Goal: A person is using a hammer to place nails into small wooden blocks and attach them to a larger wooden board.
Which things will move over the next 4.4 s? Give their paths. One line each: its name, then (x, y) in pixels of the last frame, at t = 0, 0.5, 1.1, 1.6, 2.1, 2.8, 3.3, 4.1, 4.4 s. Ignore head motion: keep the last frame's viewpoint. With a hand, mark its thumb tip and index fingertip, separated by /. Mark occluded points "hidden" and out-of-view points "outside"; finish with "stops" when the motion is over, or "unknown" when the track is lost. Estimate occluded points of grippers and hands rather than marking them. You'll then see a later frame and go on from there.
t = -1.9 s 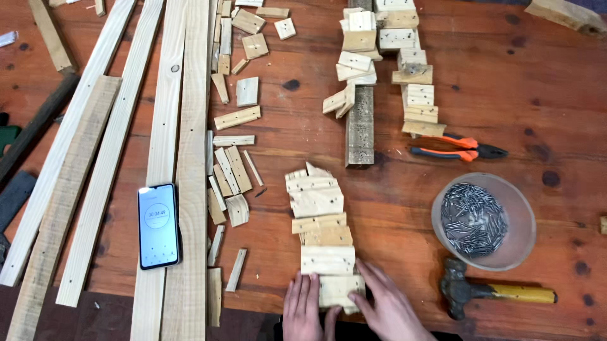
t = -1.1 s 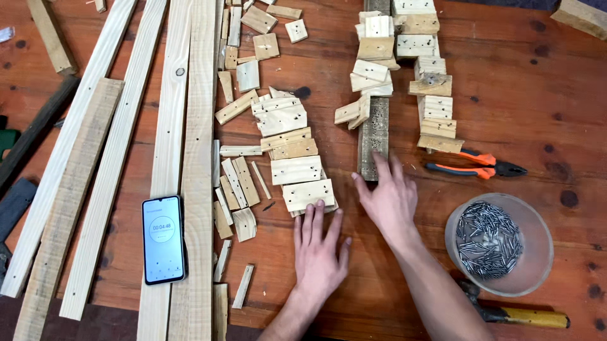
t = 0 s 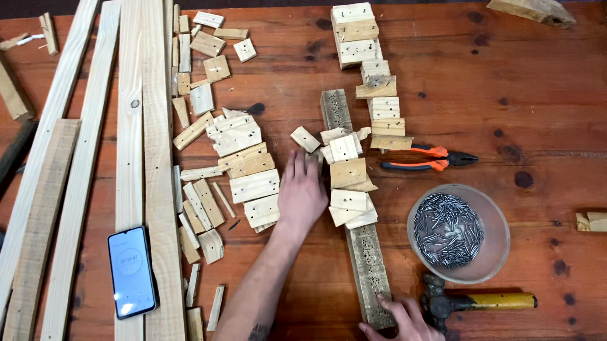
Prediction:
long dark board full of nail holes: (357, 208) (361, 205) (366, 240) (364, 237) (363, 229) (357, 213) (353, 199) (351, 185) (351, 185)
square pale wooden block: (348, 202) (348, 202) (348, 202) (348, 202) (378, 270) (365, 276) (360, 257) (372, 299) (372, 298)
rectangular pale wooden block: (311, 163) (324, 235) (326, 276) (326, 276) (320, 281) (313, 288) (286, 268) stops
narrow pale wooden block: (304, 139) (327, 200) hidden hidden hidden hidden hidden (299, 262) (299, 262)
whitish wooden block with holes: (344, 148) (344, 148) (357, 181) (345, 223) (315, 232) stops
tan wooden block: (348, 173) (348, 173) (366, 207) (356, 245) (308, 258) (301, 253) hidden hidden hidden
jagged wood scrap: (362, 134) (362, 134) (362, 134) (344, 197) (323, 204) stops
left hand: (315, 183)/(314, 154) (342, 249)/(341, 227) (387, 209)/(368, 168) (357, 238)/(346, 211) (384, 302)/(377, 269) (316, 312)/(334, 278) (361, 279)/(354, 265) (372, 319)/(368, 294) (373, 315)/(368, 295)
right hand: (362, 318)/(380, 299) (375, 317)/(392, 296) outside/(401, 338) outside/(391, 339) outside/(384, 324) (349, 340)/(373, 303) (362, 325)/(375, 277) (452, 307)/(455, 289) (436, 291)/(429, 274)

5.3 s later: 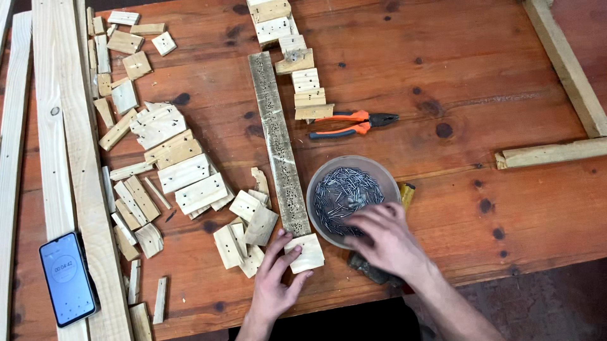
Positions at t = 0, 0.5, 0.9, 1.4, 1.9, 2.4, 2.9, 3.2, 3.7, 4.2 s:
right hand: (344, 247)/(343, 227) (337, 252)/(334, 236) (342, 211)/(339, 202) (361, 231)/(358, 219) (358, 207)/(353, 203) (351, 217)/(340, 209) (348, 224)/(336, 215) (342, 220)/(336, 204) (344, 216)/(336, 206) (346, 227)/(338, 218)

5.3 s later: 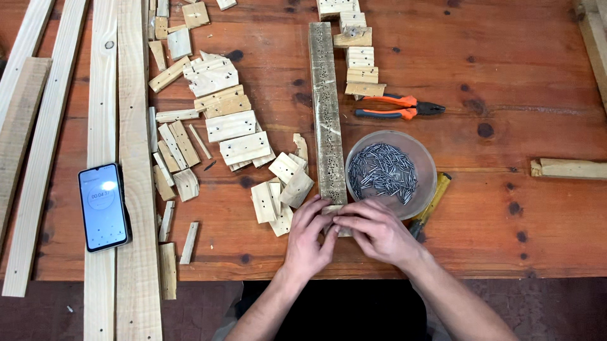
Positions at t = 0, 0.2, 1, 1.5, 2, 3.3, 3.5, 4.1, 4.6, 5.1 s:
hammer with yellow handle: (417, 225) (414, 229) (417, 250) (408, 240) (383, 241) (390, 229) (387, 229) (409, 191) (398, 193) (377, 188)
left hand: (340, 226)/(337, 216) (338, 223)/(337, 218) (345, 239)/(337, 218) (344, 243)/(329, 211) (347, 241)/(303, 194) (344, 239)/(336, 211) (345, 239)/(337, 211) (345, 239)/(302, 191) stops
right hand: (349, 226)/(336, 224) (401, 234)/(385, 238) (414, 261)/(425, 264) (402, 255)/(402, 241) (380, 256)/(383, 243) (385, 244)/(385, 226) (383, 243)/(382, 226) (408, 199)/(396, 184) (402, 190)/(387, 189) (373, 186)/(379, 199)

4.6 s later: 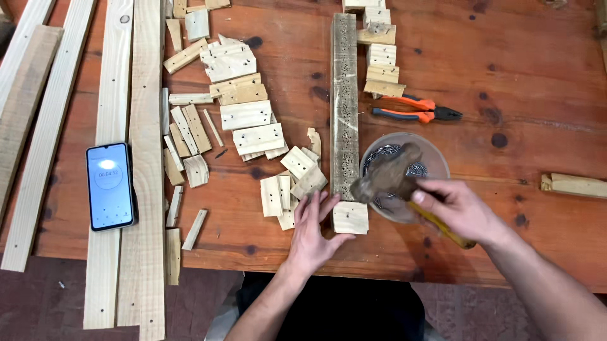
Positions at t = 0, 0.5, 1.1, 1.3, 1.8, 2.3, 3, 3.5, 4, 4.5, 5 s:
hammer with yellow handle: (411, 195) (389, 189) (374, 192) (375, 197) (384, 208) (388, 216) (378, 218) (379, 215) (393, 210) (419, 259) (413, 251)
square pale wooden block: (350, 218) (349, 218) (349, 218) (349, 219) (351, 219) (349, 220) (349, 217) (353, 215) (355, 213) (363, 212) (363, 217)
left hand: (356, 237)/(316, 186) (354, 236)/(312, 187) (355, 237)/(313, 187) (356, 237)/(314, 187) (356, 238)/(323, 190) (356, 235)/(313, 188) (353, 233)/(312, 185) (355, 232)/(313, 185) (356, 234)/(322, 186) (356, 231)/(353, 210) (351, 236)/(340, 202)
right hand: (417, 193)/(402, 190) (389, 186)/(394, 200) (373, 198)/(370, 200) (375, 204)/(375, 202) (392, 223)/(374, 190) (397, 232)/(380, 200) (387, 234)/(377, 208) (382, 232)/(374, 207) (395, 229)/(389, 206) (420, 273)/(417, 246) (412, 264)/(413, 241)

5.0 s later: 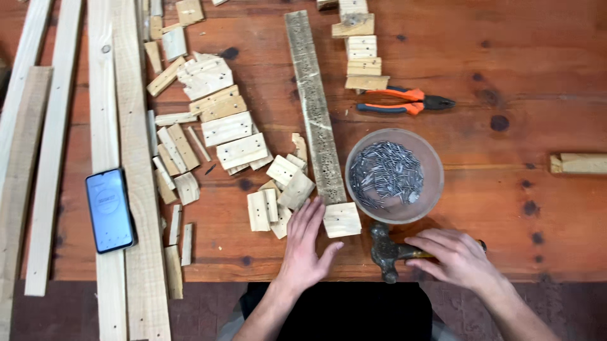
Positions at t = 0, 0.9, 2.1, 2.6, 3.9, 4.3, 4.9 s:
rectangular pale wooden block: (258, 211) (329, 192) (337, 193) (333, 215) (330, 214) stops
left hand: (339, 242)/(325, 209) (319, 210)/(325, 198) (357, 213)/(328, 176) (350, 230)/(334, 197) (349, 228)/(326, 200) (350, 227)/(314, 187) (315, 219)/(321, 203)
right hand: (408, 265)/(409, 240) (404, 259)/(400, 238) (395, 250)/(397, 230) (391, 230)/(392, 220) (399, 191)/(400, 191) (429, 189)/(429, 180) (335, 218)/(333, 213)

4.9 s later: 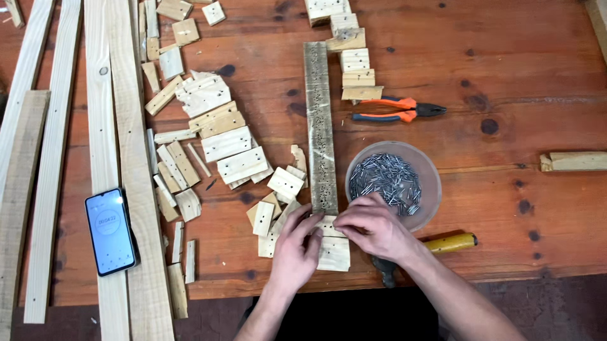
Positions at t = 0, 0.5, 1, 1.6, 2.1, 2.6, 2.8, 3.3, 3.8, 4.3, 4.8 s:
hammer with yellow handle: (414, 250) (414, 250) (408, 255) (398, 252) (406, 248) (381, 248) (419, 253) (404, 265) (397, 254) stops
left hand: (318, 231)/(323, 215) (322, 231)/(326, 226) (332, 231)/(329, 230) (330, 230)/(329, 228) (325, 234)/(323, 221) (317, 234)/(304, 201) (318, 236)/(318, 214) (329, 235)/(338, 230) (329, 230)/(340, 225) stops
right hand: (337, 229)/(335, 225) (333, 231)/(330, 229) (399, 268)/(392, 251) (405, 269)/(404, 262) (408, 267)/(404, 255) (388, 263)/(386, 247) (421, 273)/(418, 255) (412, 277)/(412, 252) (415, 249)/(415, 237) (399, 204)/(393, 193) (372, 204)/(370, 197)

